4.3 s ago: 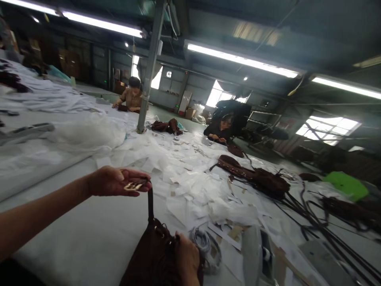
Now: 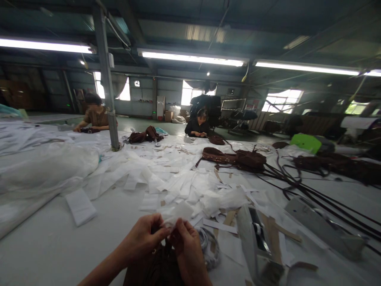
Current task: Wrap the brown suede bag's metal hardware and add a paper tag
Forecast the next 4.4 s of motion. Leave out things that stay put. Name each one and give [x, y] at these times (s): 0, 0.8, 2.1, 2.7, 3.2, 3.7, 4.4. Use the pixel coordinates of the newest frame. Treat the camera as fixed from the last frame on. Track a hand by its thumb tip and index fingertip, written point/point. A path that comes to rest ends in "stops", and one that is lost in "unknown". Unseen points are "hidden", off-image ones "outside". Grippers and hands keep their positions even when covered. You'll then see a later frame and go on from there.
brown suede bag with buckle strap: [156, 269] [154, 264] [145, 247] [130, 238] [143, 188] [138, 202] [124, 250]
translucent white foam sleeve: [173, 218] [171, 219] [167, 188] [148, 186] [147, 181] [142, 189] [135, 201]
left hand: [172, 225]/[162, 232] [166, 230]/[165, 215] [159, 200]/[160, 205] [144, 197]/[144, 194] [139, 190]/[140, 193] [136, 201]/[135, 209] [127, 235]/[129, 238]
right hand: [178, 218]/[175, 220] [178, 210]/[173, 219] [162, 193]/[163, 195] [142, 195]/[142, 202] [138, 190]/[142, 193] unknown

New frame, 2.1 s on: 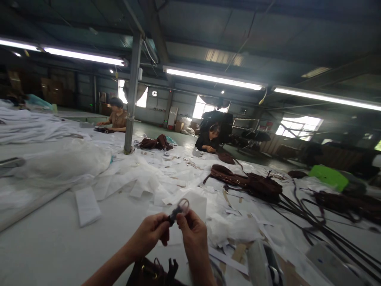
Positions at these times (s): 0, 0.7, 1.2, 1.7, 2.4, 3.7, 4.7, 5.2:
brown suede bag with buckle strap: [155, 276] [138, 258] [155, 202] [147, 216] [126, 270] [124, 279] [140, 281] [166, 233]
translucent white foam sleeve: [182, 208] [160, 200] [159, 195] [153, 203] [144, 213] [137, 241] [164, 236] [170, 229]
left hand: [173, 221]/[172, 226] [156, 212]/[155, 208] [151, 204]/[150, 206] [145, 214]/[143, 223] [131, 251]/[131, 255] [130, 254]/[128, 267] [132, 267]/[138, 252] [157, 234]/[153, 247]
right hand: [177, 213]/[177, 215] [155, 210]/[152, 218] [150, 203]/[152, 207] unknown

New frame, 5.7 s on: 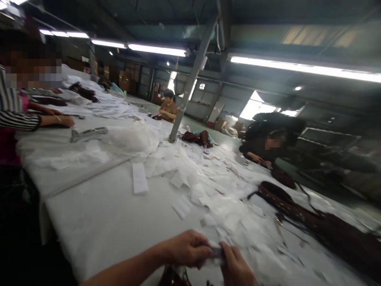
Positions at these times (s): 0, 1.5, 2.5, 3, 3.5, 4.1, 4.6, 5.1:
brown suede bag with buckle strap: [177, 278] outside outside outside outside outside outside outside
translucent white foam sleeve: [215, 252] [193, 246] [201, 265] [206, 268] [204, 262] [208, 279] [209, 285] [206, 270]
left hand: [213, 253]/[204, 260] [195, 236]/[192, 236] [199, 259]/[201, 266] [205, 263]/[207, 264] [202, 254]/[198, 266] [208, 274]/outside outside [206, 264]/[202, 276]

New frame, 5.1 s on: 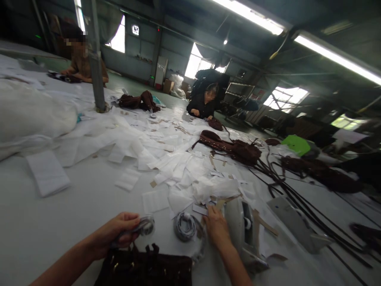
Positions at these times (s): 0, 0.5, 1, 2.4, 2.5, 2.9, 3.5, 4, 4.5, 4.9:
brown suede bag with buckle strap: [146, 270] [146, 278] [146, 278] [136, 284] [136, 285] [130, 285] [125, 280] [117, 283] outside outside
translucent white foam sleeve: [144, 226] [139, 224] [140, 220] [149, 225] [149, 226] [152, 232] [147, 228] [146, 228] [141, 237] [140, 235]
white and brown paper tag strip: [201, 211] [208, 199] [214, 202] [155, 224] [155, 224] [154, 223] [148, 218] [147, 223] [147, 255] [146, 248]
left hand: [142, 221]/[141, 232] [138, 219]/[137, 228] [138, 216]/[141, 220] [146, 228]/[145, 235] [146, 231]/[146, 236] [148, 239]/[147, 242] [141, 233]/[140, 232] [137, 234]/[138, 231] [133, 244]/[138, 240] [134, 244]/[141, 227]
right hand: [206, 214]/[205, 208] [214, 208]/[210, 209] [216, 206]/[214, 206] [152, 228]/[156, 215] [151, 231]/[150, 216] [154, 231]/[150, 224] [146, 230]/[153, 216] [146, 237]/[148, 231] [148, 226]/[144, 225] [147, 224]/[143, 223]

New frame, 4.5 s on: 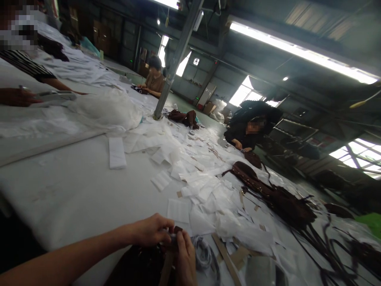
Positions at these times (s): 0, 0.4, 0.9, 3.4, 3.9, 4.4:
brown suede bag with buckle strap: [143, 268] [141, 267] [143, 265] hidden [129, 261] [145, 276]
translucent white foam sleeve: [172, 238] [171, 236] [172, 233] hidden [165, 236] [166, 232]
white and brown paper tag strip: [169, 258] [169, 251] [175, 227] hidden [166, 230] [166, 225]
left hand: [167, 239]/[170, 239] [166, 240]/[172, 228] [167, 238]/[174, 236] unknown
right hand: [179, 231]/[173, 229] [180, 229]/[174, 226] [180, 223]/[178, 219] unknown

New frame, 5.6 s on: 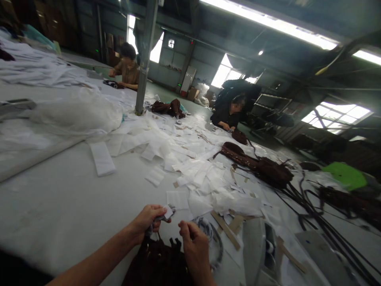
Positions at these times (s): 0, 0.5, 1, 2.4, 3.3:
brown suede bag with buckle strap: [158, 266] [161, 269] [173, 282] outside [153, 275]
translucent white foam sleeve: [161, 217] [173, 216] [159, 217] [175, 219] [171, 217]
white and brown paper tag strip: [168, 212] [171, 216] [162, 214] [174, 219] [169, 219]
left hand: [169, 208]/[167, 215] [174, 213]/[168, 221] [163, 212]/[163, 218] [177, 217]/[174, 224] [171, 221]/[173, 226]
right hand: [182, 220]/[177, 226] [175, 219]/[173, 229] outside [226, 268]/[220, 264] [170, 221]/[169, 231]

